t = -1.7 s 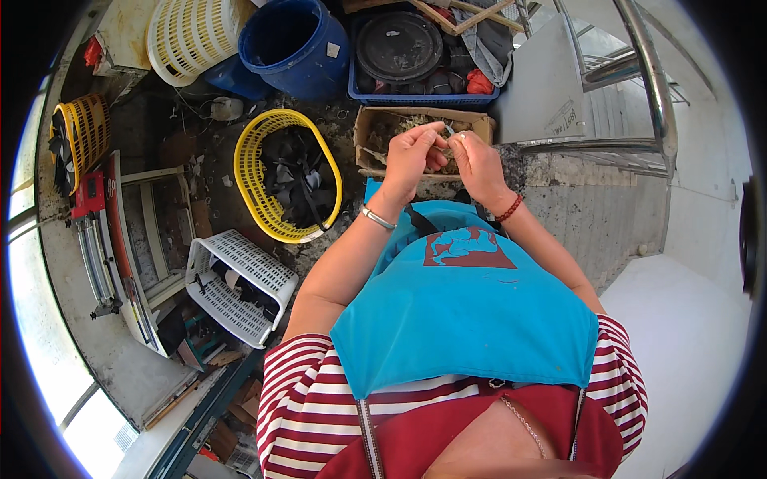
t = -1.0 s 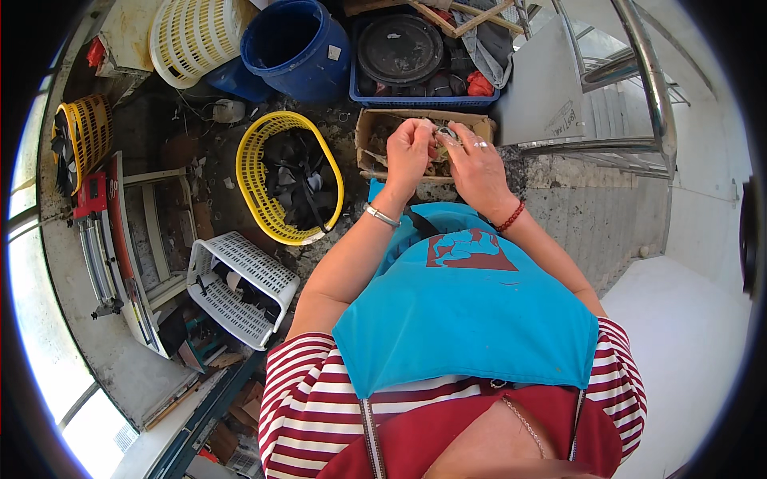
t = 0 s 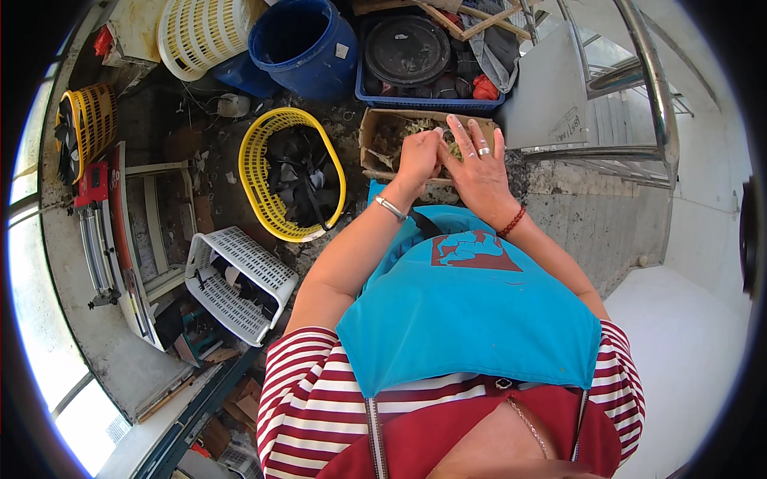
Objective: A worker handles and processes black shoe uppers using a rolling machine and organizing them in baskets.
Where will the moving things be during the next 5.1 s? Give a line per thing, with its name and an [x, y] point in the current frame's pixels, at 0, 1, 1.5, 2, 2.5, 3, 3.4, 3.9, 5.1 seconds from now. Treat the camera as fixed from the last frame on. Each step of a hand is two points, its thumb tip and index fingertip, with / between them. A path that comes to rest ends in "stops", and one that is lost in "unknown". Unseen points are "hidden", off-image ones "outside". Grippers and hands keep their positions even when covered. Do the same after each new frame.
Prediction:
left hand: [439, 131]/[443, 146] [411, 123]/[417, 138] [438, 142]/[443, 143] [440, 133]/[447, 136] [427, 126]/[432, 140] [462, 149]/[466, 154] [431, 136]/[443, 136] [468, 148]/[470, 150] [431, 130]/[460, 131]
right hand: [458, 165]/[441, 144] [465, 168]/[443, 146] [465, 171]/[444, 145] [453, 179]/[450, 138] [457, 185]/[446, 153] [460, 195]/[448, 187] [507, 149]/[467, 133] [523, 129]/[468, 115] [457, 124]/[449, 117]

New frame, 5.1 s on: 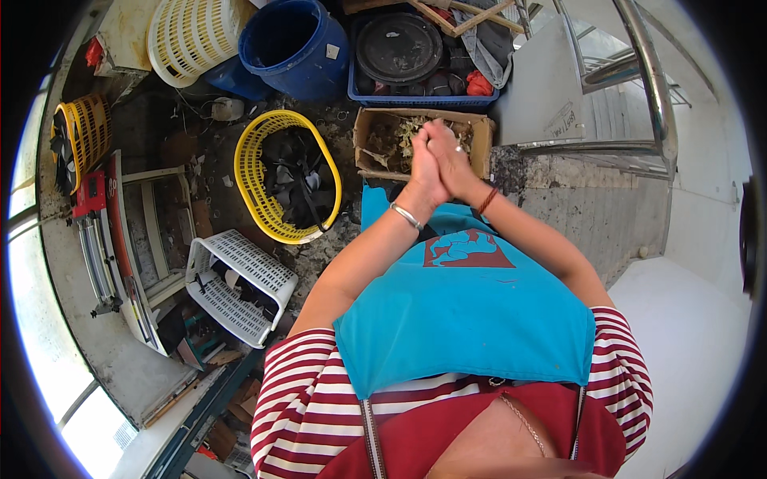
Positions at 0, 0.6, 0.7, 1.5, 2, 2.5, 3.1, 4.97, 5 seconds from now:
left hand: [422, 130]/[452, 130] [411, 129]/[449, 122] [418, 127]/[463, 123] [464, 154]/[466, 136] [470, 174]/[468, 171] [468, 182]/[453, 195] [459, 196]/[455, 195] [443, 154]/[437, 162] [442, 153]/[438, 158]
right hand: [449, 122]/[441, 116] [438, 143]/[433, 123] [457, 145]/[454, 127] [457, 182]/[450, 172] [463, 199]/[465, 197] [467, 221]/[468, 213] [465, 229]/[466, 219] [453, 205]/[453, 201] [450, 204]/[450, 199]

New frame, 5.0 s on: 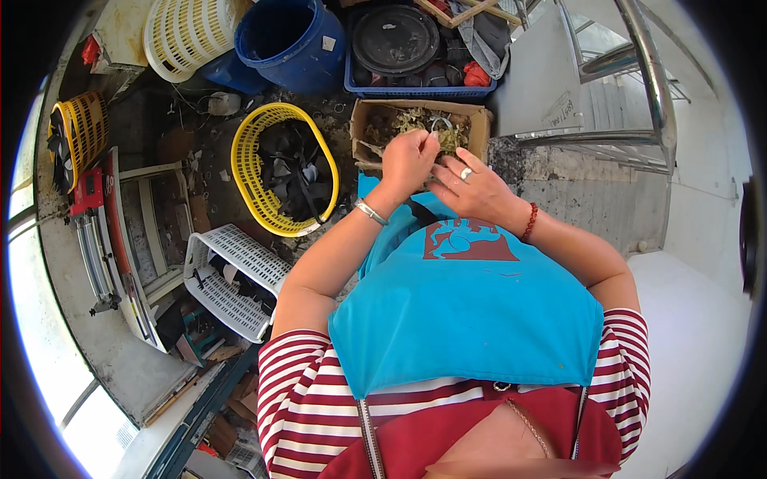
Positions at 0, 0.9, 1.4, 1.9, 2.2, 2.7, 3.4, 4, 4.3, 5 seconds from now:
long steel feed plate: [140, 311] [140, 311] [140, 311] [140, 311] [140, 311] [140, 311] [135, 306] [122, 300] [113, 291] [86, 268]
left hand: [438, 140]/[435, 146] [450, 164]/[452, 119] [421, 137]/[442, 121] [287, 221]/[299, 219] [213, 291]/[220, 273] [178, 284]/[162, 276] [145, 291]/[151, 288] [133, 278]/[135, 277] [130, 276]/[131, 273] [110, 283]/[110, 281]
right hand: [447, 191]/[447, 187] [441, 107]/[430, 113] [414, 154]/[405, 121] [282, 238]/[278, 228] [216, 318]/[204, 305] [139, 262]/[143, 279] [136, 222]/[140, 219] [123, 259]/[131, 260] [116, 252]/[120, 253] [87, 221]/[90, 223]

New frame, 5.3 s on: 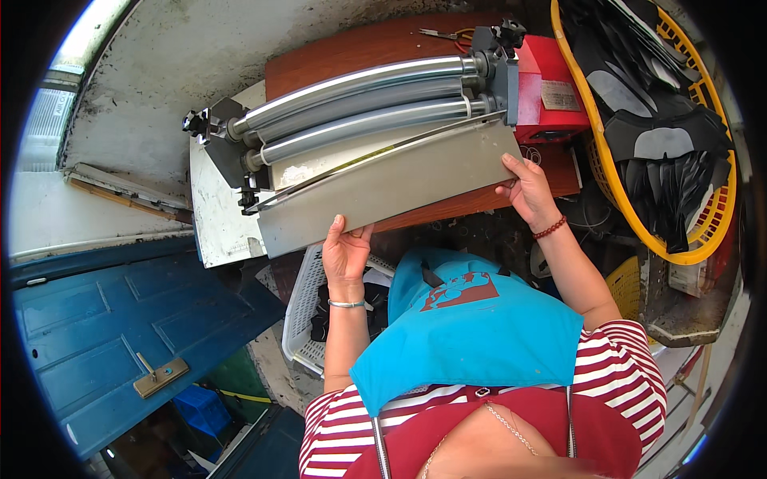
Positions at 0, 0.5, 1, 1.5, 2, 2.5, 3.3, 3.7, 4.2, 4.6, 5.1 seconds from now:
long steel feed plate: [386, 183] [374, 174] [359, 169] [352, 168] [351, 169] [354, 168] [366, 162] [366, 163] [357, 161] [345, 154] [344, 137]
left hand: [337, 219]/[340, 209] [328, 212]/[332, 202] [329, 198]/[334, 189] [327, 189]/[330, 183] [328, 189]/[331, 182] [328, 191]/[332, 183] [322, 190]/[328, 181] [323, 193]/[329, 183] [324, 185]/[329, 177] [324, 169]/[335, 163] [337, 156]/[352, 175]
right hand: [509, 157]/[502, 159] [504, 153]/[497, 155] [507, 150]/[500, 149] [507, 150]/[499, 150] [506, 150]/[499, 150] [511, 152]/[502, 151] [504, 149]/[498, 149] [506, 153]/[500, 152] [506, 149]/[497, 146] [480, 135]/[466, 139] [486, 112]/[467, 125]

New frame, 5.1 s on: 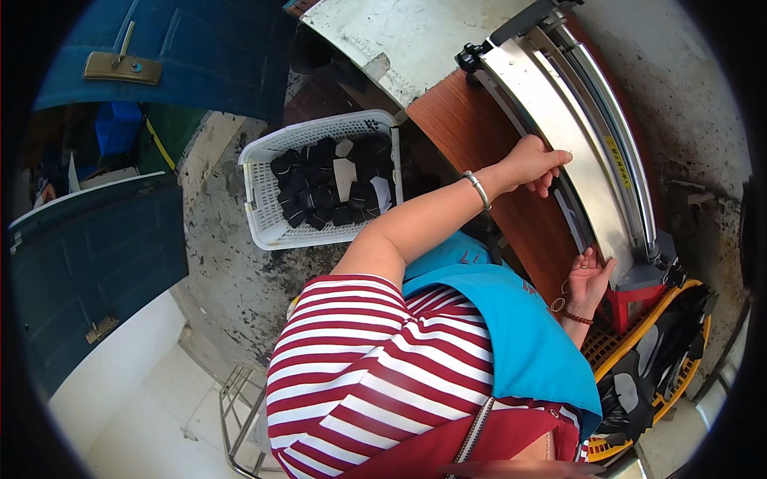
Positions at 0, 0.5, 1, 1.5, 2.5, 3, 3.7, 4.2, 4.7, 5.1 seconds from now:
long steel feed plate: [578, 153] [584, 147] [586, 154] [582, 158] [597, 171] [589, 181] [595, 177] stops
white oval plastic basket: [477, 461] [477, 461] [477, 461] [477, 461] [477, 461] [477, 461] [477, 461] [477, 461] outside outside
empty yellow plastic basket: [483, 402] [483, 402] [483, 402] [483, 402] [483, 402] [483, 402] [483, 402] [483, 402] [486, 408] [465, 400]
left hand: [567, 158]/[551, 176] [570, 148]/[554, 169] [536, 174]/[529, 186] [437, 222]/[439, 226] [406, 229]/[405, 231] [408, 213]/[408, 213] [438, 219]/[437, 220] [456, 314]/[453, 313] [452, 403]/[451, 400] [450, 432]/[461, 431]
right hand: [615, 260]/[601, 247] [614, 258]/[600, 243] [614, 255]/[599, 240] [614, 258]/[602, 243] [608, 258]/[596, 243] [602, 240]/[585, 220] [420, 348]/[411, 345] [443, 423]/[441, 422] [467, 435]/[463, 440] [437, 428]/[432, 434]

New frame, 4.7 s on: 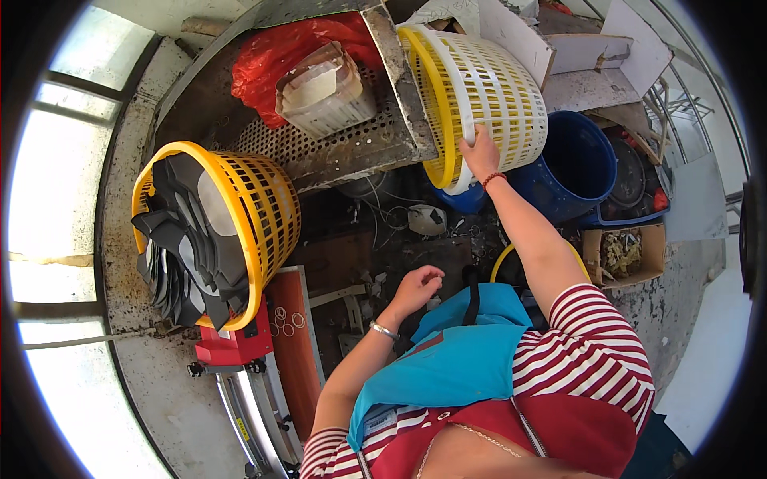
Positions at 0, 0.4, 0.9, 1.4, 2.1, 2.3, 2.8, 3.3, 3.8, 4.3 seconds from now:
white oval plastic basket: [499, 105] [525, 144] [555, 196] [569, 230] [543, 252] [545, 253] [543, 241] [589, 294] [622, 316] [610, 304]
empty yellow plastic basket: [441, 108] [460, 150] [476, 208] [475, 246] [426, 297] [415, 303] [400, 313] [405, 304] [468, 297] [446, 195]
left hand: [437, 282]/[440, 276] [470, 209]/[457, 189] [497, 301]/[506, 278] [475, 355]/[482, 337] [424, 351]/[427, 331] [418, 354]/[420, 334] [409, 348]/[411, 330] [442, 324]/[443, 309] [472, 297]/[482, 279] [475, 186]/[475, 172]
right hand: [460, 141]/[473, 128] [489, 219]/[504, 203] [518, 306]/[533, 290] [536, 336]/[549, 324] [544, 316]/[557, 319] [550, 288]/[563, 288] [609, 277]/[614, 277] [648, 375]/[647, 378] [666, 373]/[662, 377] [661, 366]/[655, 376]

